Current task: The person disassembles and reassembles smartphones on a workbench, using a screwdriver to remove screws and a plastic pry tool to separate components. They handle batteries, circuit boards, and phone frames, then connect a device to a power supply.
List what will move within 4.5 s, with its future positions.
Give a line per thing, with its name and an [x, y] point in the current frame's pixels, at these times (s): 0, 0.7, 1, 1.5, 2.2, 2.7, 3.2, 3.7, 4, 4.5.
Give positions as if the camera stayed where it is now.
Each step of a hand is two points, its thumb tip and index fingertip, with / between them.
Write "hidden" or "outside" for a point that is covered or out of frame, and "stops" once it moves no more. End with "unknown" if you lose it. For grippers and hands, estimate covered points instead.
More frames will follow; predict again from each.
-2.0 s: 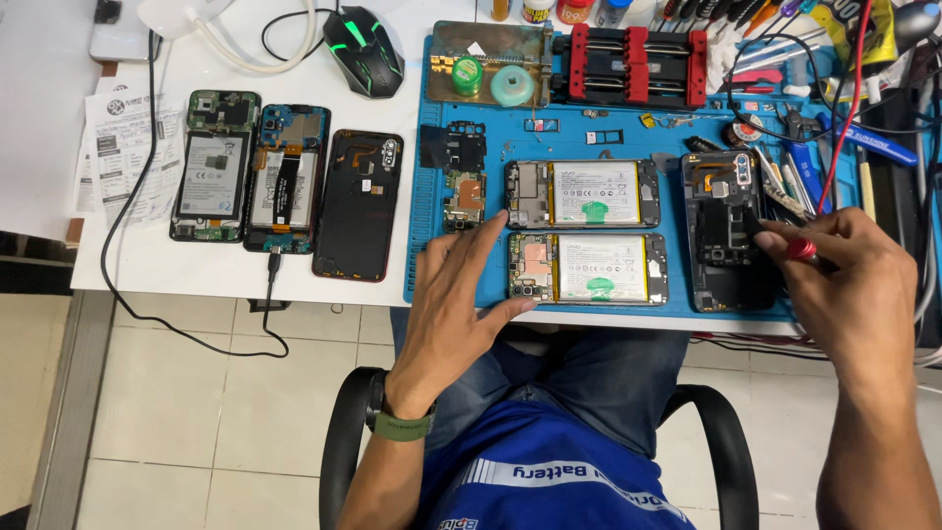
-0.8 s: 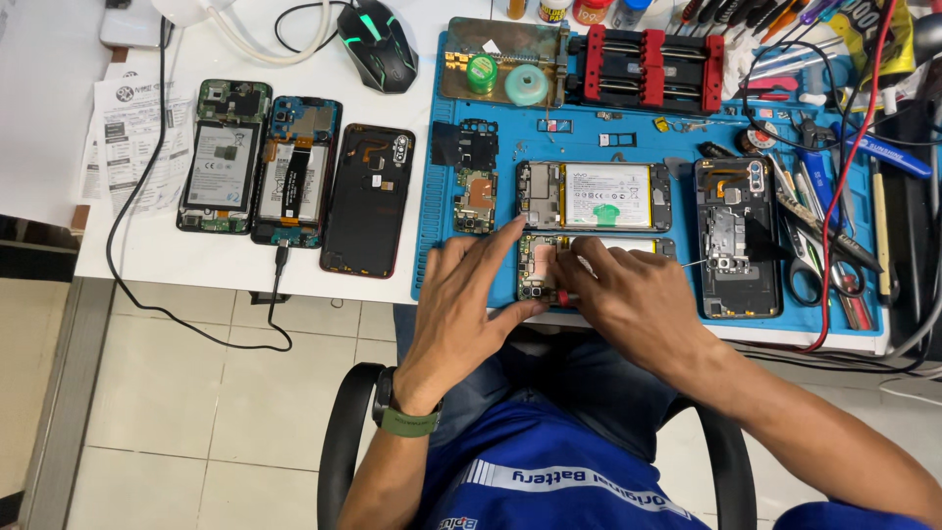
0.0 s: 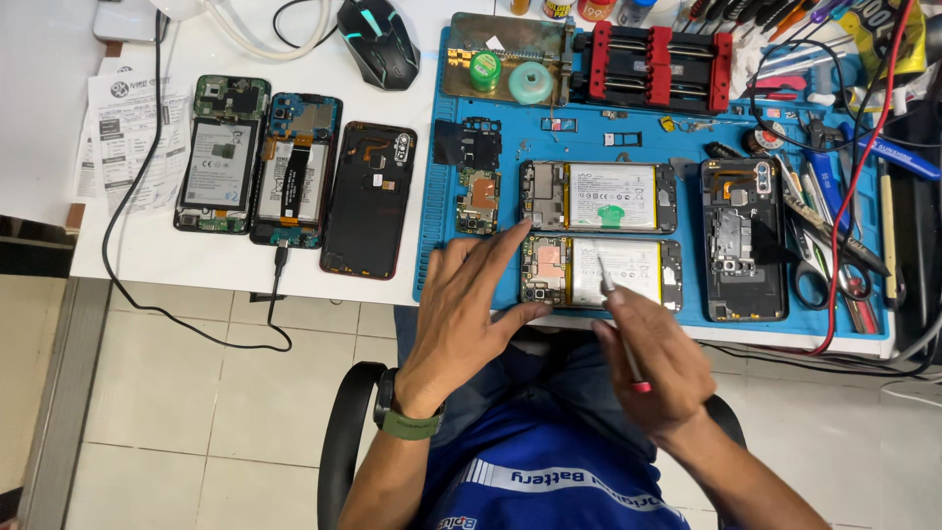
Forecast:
silver screwdriver with red cap: [623, 327] [595, 339] [591, 341] [590, 340] [643, 294] [639, 269] stops
right hand: [598, 326]/[617, 309] [578, 328]/[574, 312] [577, 322]/[575, 311] [577, 323]/[576, 311] [636, 287]/[630, 280] [615, 282]/[628, 240] [793, 183]/[796, 177] [798, 174]/[809, 174] [878, 177]/[870, 166] outside

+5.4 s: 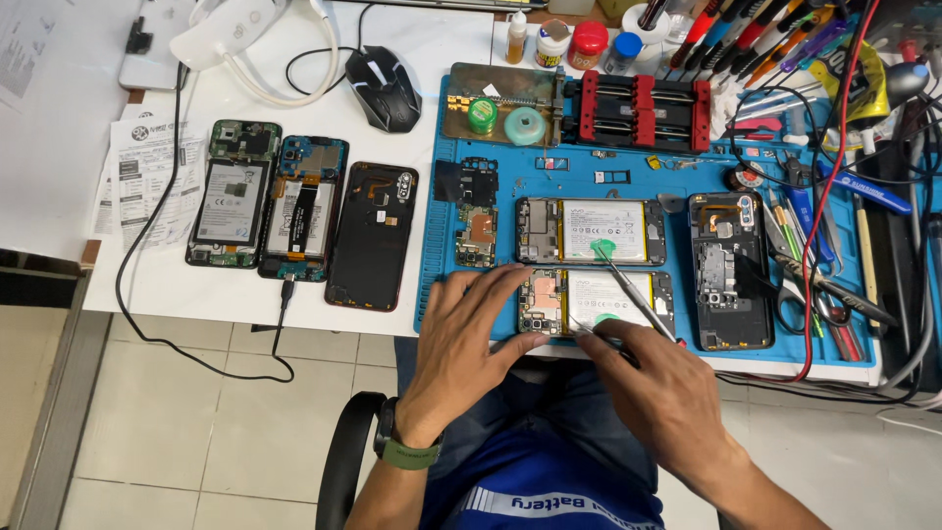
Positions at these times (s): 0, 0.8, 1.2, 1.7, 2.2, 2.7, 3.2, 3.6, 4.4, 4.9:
silver screwdriver with red cap: [636, 296] [694, 287] stops
curved black tweezers: [608, 342] [615, 370] [616, 376] [615, 370] [614, 383] [614, 381] [618, 340] stops
right hand: [610, 345]/[583, 334] [582, 365]/[589, 347] [581, 362]/[587, 344] [585, 357]/[592, 340] [585, 371]/[590, 359] [587, 366]/[595, 353] [585, 312]/[592, 305] [588, 312]/[592, 305] [579, 319]/[587, 312] [588, 316]/[595, 310]

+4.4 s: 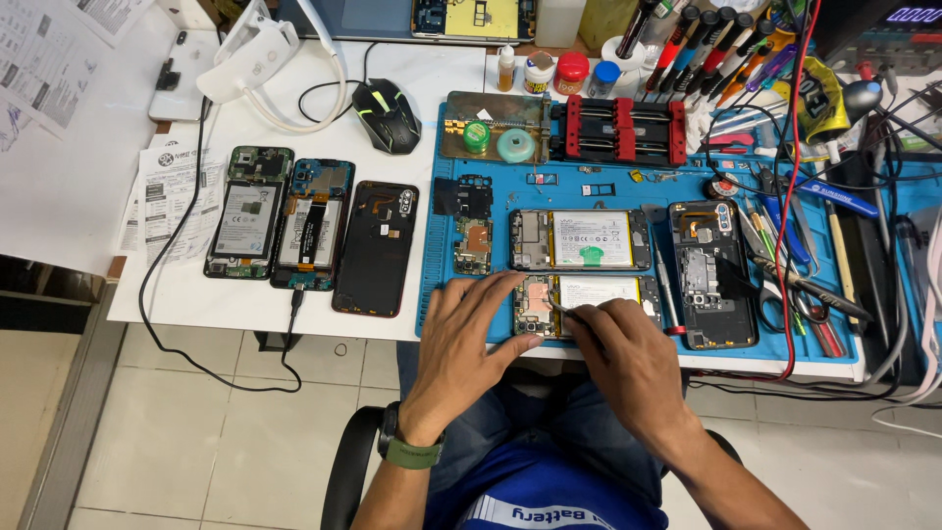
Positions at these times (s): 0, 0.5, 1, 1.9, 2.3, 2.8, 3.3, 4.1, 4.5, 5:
silver screwdriver with red cap: [665, 284] [665, 284] [665, 284] [665, 284] [666, 322] [731, 285] [576, 277] [533, 289] stops
curved black tweezers: [583, 321] [590, 318] [669, 296] [617, 284] stops
right hand: [569, 320]/[576, 314] [577, 318]/[583, 311] [651, 298]/[653, 281] [663, 326]/[688, 329] [668, 372]/[702, 374] [719, 258]/[729, 254] [589, 258]/[599, 213] [538, 277]/[535, 233] [534, 277]/[530, 235] [529, 277]/[522, 245]

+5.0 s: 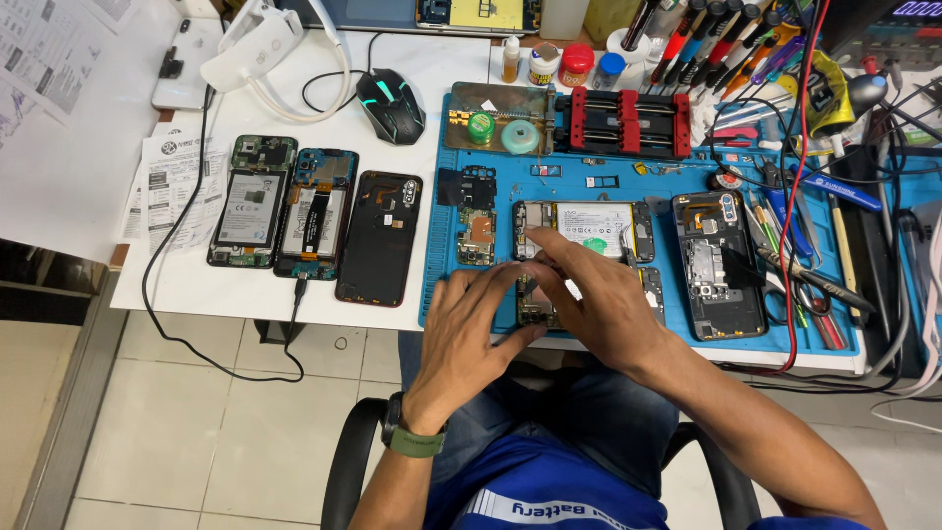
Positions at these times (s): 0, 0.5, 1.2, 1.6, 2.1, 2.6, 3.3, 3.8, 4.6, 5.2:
silver screwdriver with red cap: [536, 271] hidden hidden hidden hidden [571, 248] [575, 252] [574, 249] hidden hidden
left hand: [541, 329]/[528, 268] [541, 329]/[524, 275] [542, 328]/[514, 255] [539, 335]/[519, 269] [507, 291]/[506, 284] [504, 277]/[502, 276] stops
right hand: [534, 267]/[528, 234] [519, 268]/[526, 272] [532, 284]/[523, 267] [524, 282]/[527, 272] [528, 271]/[532, 273] [580, 243]/[580, 250] [580, 244]/[585, 250] [566, 252]/[562, 239] [561, 240]/[545, 233] [558, 236]/[543, 226]

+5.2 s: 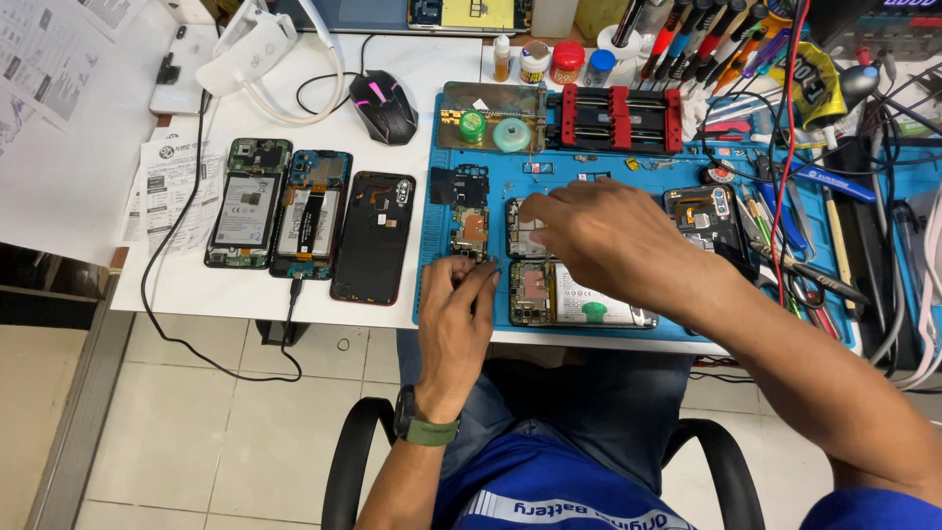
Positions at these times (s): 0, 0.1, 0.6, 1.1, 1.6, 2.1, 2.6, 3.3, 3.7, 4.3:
silver screwdriver with red cap: hidden hidden hidden [558, 244] [498, 264] [606, 235] [680, 279] [670, 268] [663, 260] [663, 260]
curved black tweezers: hidden hidden hidden hidden hidden [627, 279] [627, 279] [636, 266] [622, 286] [596, 352]
left hand: [493, 273]/[497, 267] [493, 272]/[496, 267] [493, 273]/[497, 264] [494, 275]/[496, 263] [495, 273]/[493, 268] [491, 277]/[498, 260] [529, 305]/[518, 250] [546, 323]/[528, 256] stops
right hand: [547, 232]/[533, 222] [561, 239]/[533, 218] [546, 238]/[540, 217] [562, 229]/[558, 233] [499, 243]/[493, 247] [614, 241]/[613, 232] [689, 304]/[689, 298] [628, 260]/[645, 258] [614, 299]/[615, 283] [585, 364]/[584, 329]

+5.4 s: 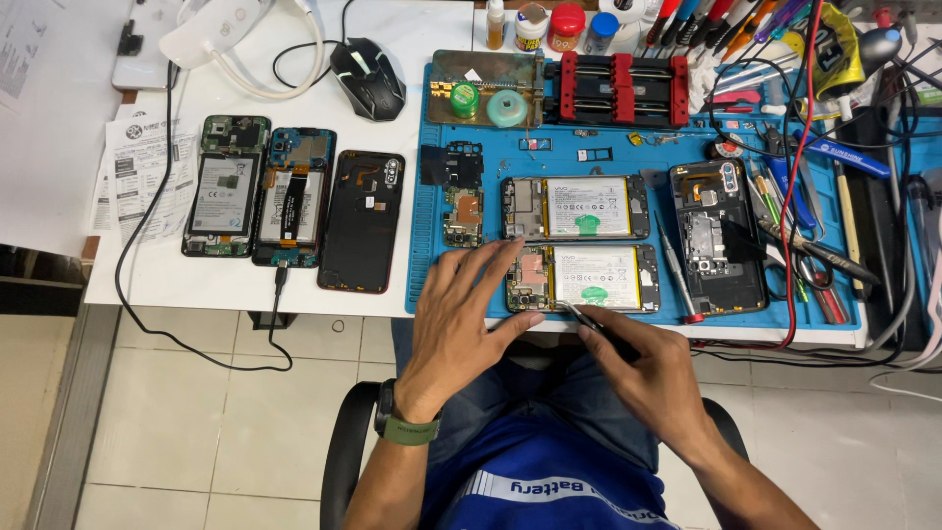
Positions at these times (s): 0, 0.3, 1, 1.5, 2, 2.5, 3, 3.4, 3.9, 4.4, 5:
curved black tweezers: [598, 328] [600, 328] [608, 322] [606, 273] [568, 251] [556, 239] [552, 257] [598, 251] [610, 256] [612, 257] [606, 293]
phone motherboard with copper shield: [528, 277] [528, 277] [528, 277] [528, 277] [528, 277] [528, 277] [528, 277] [526, 275] [527, 275] [517, 274] [467, 256]
left hand: [542, 314]/[521, 241] [539, 312]/[526, 233] [539, 314]/[538, 219] [540, 311]/[523, 226] [538, 311]/[516, 236] [536, 307]/[523, 258] [533, 306]/[516, 257] [535, 311]/[513, 254] [539, 304]/[497, 249] [491, 288]/[461, 243] [440, 277]/[395, 238]
right hand: [584, 335]/[578, 308] [584, 334]/[579, 310] [593, 329]/[589, 301] [578, 272]/[577, 254] [553, 259]/[549, 255] [555, 233]/[556, 253] [548, 266]/[549, 254] [580, 255]/[574, 245] [597, 256]/[592, 255] [597, 255]/[593, 255] [589, 286]/[588, 277]

